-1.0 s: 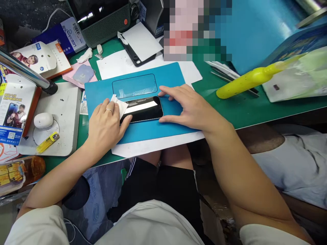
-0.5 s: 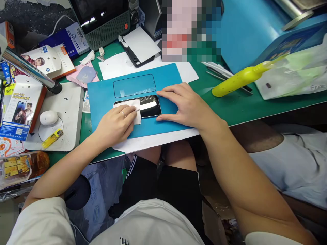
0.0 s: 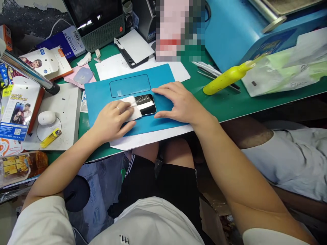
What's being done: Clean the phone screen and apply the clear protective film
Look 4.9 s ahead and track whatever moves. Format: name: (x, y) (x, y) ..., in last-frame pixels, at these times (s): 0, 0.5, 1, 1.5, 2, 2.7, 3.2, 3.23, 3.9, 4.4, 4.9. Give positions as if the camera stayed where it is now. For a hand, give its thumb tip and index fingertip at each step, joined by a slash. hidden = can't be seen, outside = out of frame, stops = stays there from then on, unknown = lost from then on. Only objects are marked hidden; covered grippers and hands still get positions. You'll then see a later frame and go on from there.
white cleaning wipe: (130, 108) (143, 103) (141, 112) (141, 103) (143, 107) (142, 105) (139, 117) (138, 118) (137, 101) (141, 101) (134, 104)
left hand: (135, 122)/(134, 113) (149, 128)/(150, 108) (147, 126)/(146, 114) (147, 126)/(146, 107) (147, 126)/(149, 110) (143, 118)/(143, 108) (146, 121)/(143, 114) (145, 121)/(143, 114) (144, 120)/(146, 101) (146, 125)/(149, 111) (140, 121)/(140, 114)

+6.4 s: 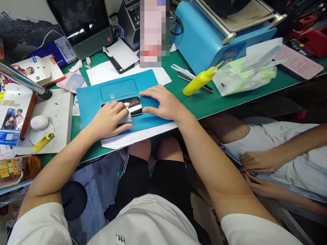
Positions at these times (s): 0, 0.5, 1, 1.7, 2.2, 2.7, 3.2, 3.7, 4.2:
white cleaning wipe: (125, 116) (123, 103) (122, 108) (114, 109) (126, 108) (130, 106) (121, 105) (128, 103) (128, 103)
left hand: (133, 127)/(129, 114) (133, 125)/(129, 110) (135, 127)/(127, 114) (136, 131)/(122, 113) (135, 133)/(132, 114) (137, 133)/(139, 111) (129, 120)/(131, 109) (126, 119)/(134, 108) (126, 121)/(134, 108)
right hand: (141, 113)/(136, 96) (141, 113)/(136, 95) (141, 114)/(137, 95) (139, 114)/(137, 97) (140, 112)/(137, 97) (140, 112)/(137, 97) (142, 112)/(136, 97) (146, 109)/(136, 97) (138, 114)/(135, 96)

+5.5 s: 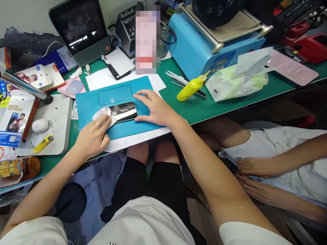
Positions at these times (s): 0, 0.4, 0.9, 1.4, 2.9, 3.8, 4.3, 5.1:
white cleaning wipe: (102, 115) (100, 123) (114, 107) (129, 111) (101, 112) hidden hidden hidden
clear screen protector with black border: (115, 95) (115, 95) (115, 95) (115, 95) (115, 95) (117, 99) (116, 94) (117, 107)
left hand: (108, 132)/(114, 119) (117, 134)/(108, 122) (137, 125)/(124, 108) (138, 138)/(136, 114) (109, 130)/(111, 117) (105, 105)/(104, 97) (98, 102)/(95, 84) (99, 108)/(107, 110)
right hand: (134, 121)/(131, 97) (134, 120)/(131, 98) (134, 121)/(131, 97) (138, 125)/(134, 100) (145, 107)/(134, 91) (130, 101)/(123, 79) (126, 104)/(119, 79) (126, 106)/(122, 106)

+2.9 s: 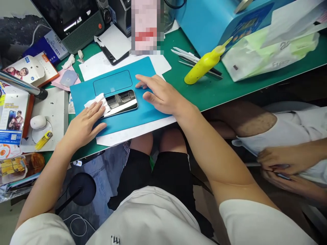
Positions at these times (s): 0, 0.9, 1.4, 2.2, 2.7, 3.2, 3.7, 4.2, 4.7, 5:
white cleaning wipe: (98, 104) hidden hidden hidden (86, 98) stops
clear screen protector with black border: (112, 84) (113, 88) (111, 83) (113, 98) (114, 100) (118, 103) stops
left hand: (106, 123)/(108, 110) (99, 96)/(98, 88) (90, 93)/(87, 73) (93, 100)/(103, 102) (106, 105)/(104, 83) (111, 115)/(106, 85) (111, 117)/(108, 88) (111, 118)/(108, 89) (110, 117)/(109, 95) (111, 117)/(110, 98)
right hand: (142, 96)/(131, 77) (127, 90)/(118, 65) (123, 94)/(114, 65) (121, 96)/(118, 96) (122, 101)/(117, 98) (132, 111)/(127, 83) (133, 112)/(126, 93) stops

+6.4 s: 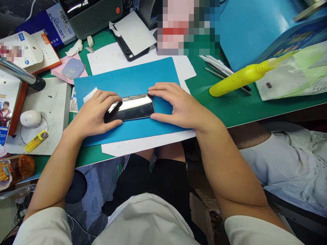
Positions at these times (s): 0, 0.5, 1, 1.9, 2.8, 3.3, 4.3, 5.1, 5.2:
left hand: (122, 122)/(124, 102) (121, 123)/(123, 101) (120, 122)/(122, 102) (120, 121)/(122, 106) (120, 120)/(122, 106) (120, 121)/(122, 105) (112, 125)/(111, 101) (112, 121)/(111, 107) (113, 122)/(111, 107)

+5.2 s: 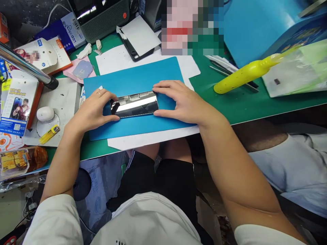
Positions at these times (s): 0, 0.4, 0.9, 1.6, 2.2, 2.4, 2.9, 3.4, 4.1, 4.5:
white cleaning wipe: (100, 88) (96, 95) (123, 96) (137, 112) (135, 106) (126, 109) (137, 104) (137, 99) (138, 109) (137, 108)
left hand: (118, 117)/(117, 103) (100, 100)/(102, 91) (112, 99)/(118, 99) (125, 112)/(130, 112) (130, 112)/(133, 109) (124, 108)/(125, 110) (134, 112)/(135, 106) (137, 112)/(135, 106) (129, 112)/(133, 108) (126, 110)/(131, 107)

